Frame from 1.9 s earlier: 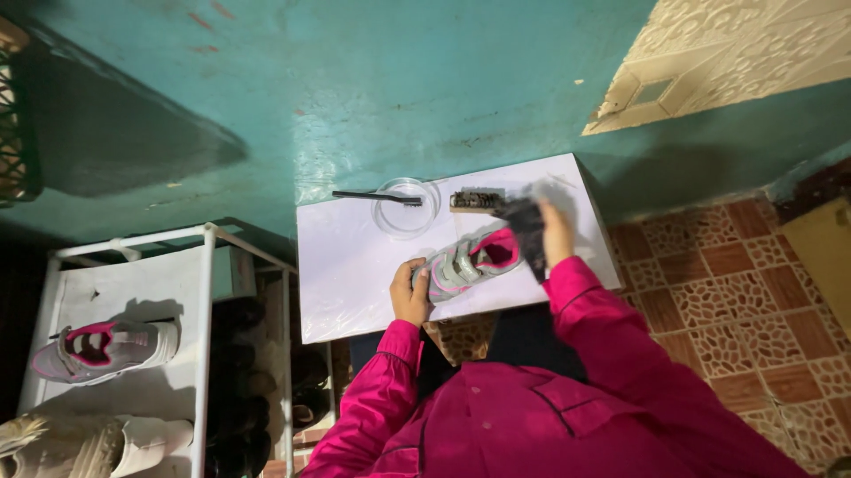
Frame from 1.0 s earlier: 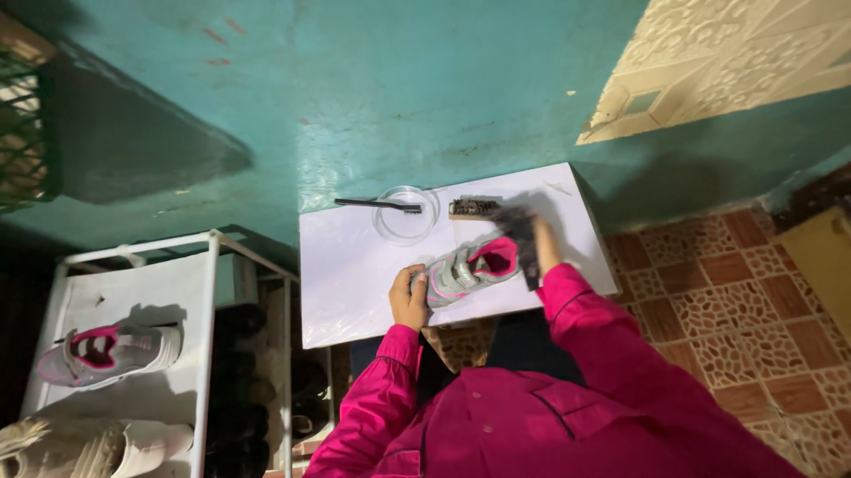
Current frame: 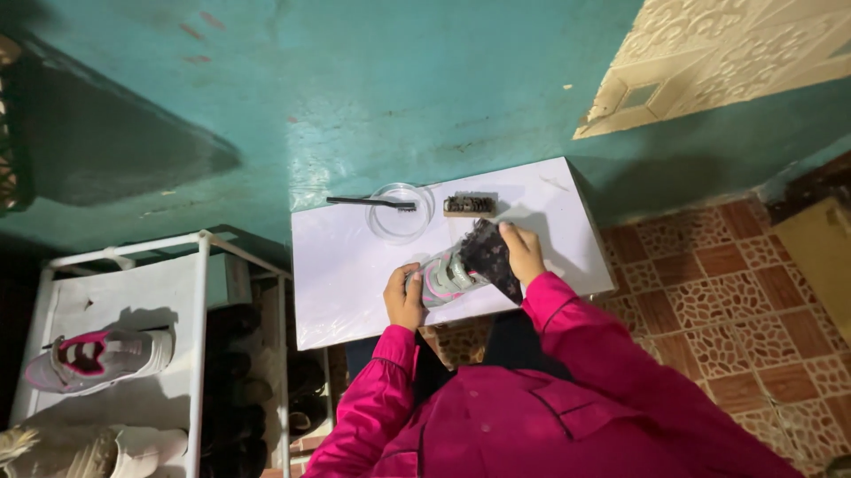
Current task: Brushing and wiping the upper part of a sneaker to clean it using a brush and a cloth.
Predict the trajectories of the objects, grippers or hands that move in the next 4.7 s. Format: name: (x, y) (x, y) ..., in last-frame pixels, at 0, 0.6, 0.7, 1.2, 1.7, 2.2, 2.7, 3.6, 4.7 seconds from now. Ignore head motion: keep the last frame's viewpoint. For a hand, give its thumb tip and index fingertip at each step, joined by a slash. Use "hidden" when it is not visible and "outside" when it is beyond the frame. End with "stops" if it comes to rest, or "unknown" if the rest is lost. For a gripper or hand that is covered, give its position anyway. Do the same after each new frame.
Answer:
dark patterned cloth: (489, 256) (567, 224) (540, 235) (341, 308) (436, 289) (433, 282) (432, 287) (457, 283) (477, 263)
grey and pink sneaker: (455, 274) (471, 277) (471, 277) (471, 277) (476, 273) (471, 271) (473, 273) (491, 271) (498, 281)
left hand: (415, 273)/(418, 263) (413, 273)/(406, 263) (419, 274)/(423, 255) (302, 335)/(322, 296) (436, 275)/(430, 267) (418, 259)/(419, 270) (431, 280)/(423, 272) (475, 270)/(462, 258) (490, 241)/(474, 249)
right hand: (505, 225)/(499, 242) (592, 183)/(578, 186) (563, 217)/(563, 214) (541, 221)/(533, 216) (530, 242)/(512, 248) (530, 245)/(508, 245) (531, 246)/(512, 249) (534, 247)/(513, 245) (526, 245)/(512, 249)

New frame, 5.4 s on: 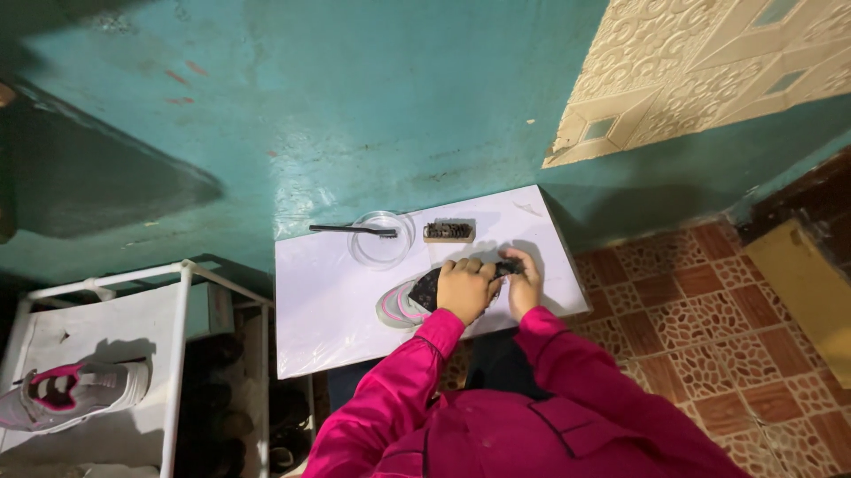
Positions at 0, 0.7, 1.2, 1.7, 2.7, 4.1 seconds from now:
dark patterned cloth: (445, 283) (439, 283) (451, 285) (433, 298) (425, 289) (466, 266)
grey and pink sneaker: (423, 297) (434, 275) (434, 275) (434, 275) (403, 311) (412, 297)
left hand: (502, 281)/(489, 274) (443, 270)/(437, 249) (489, 292)/(466, 261) (479, 303)/(459, 269) (389, 275)/(384, 260) (400, 262)/(414, 253)
right hand: (510, 272)/(509, 249) (500, 257)/(495, 249) (510, 242)/(505, 234) (447, 270)/(439, 261) (419, 274)/(438, 281) (485, 252)/(477, 248)

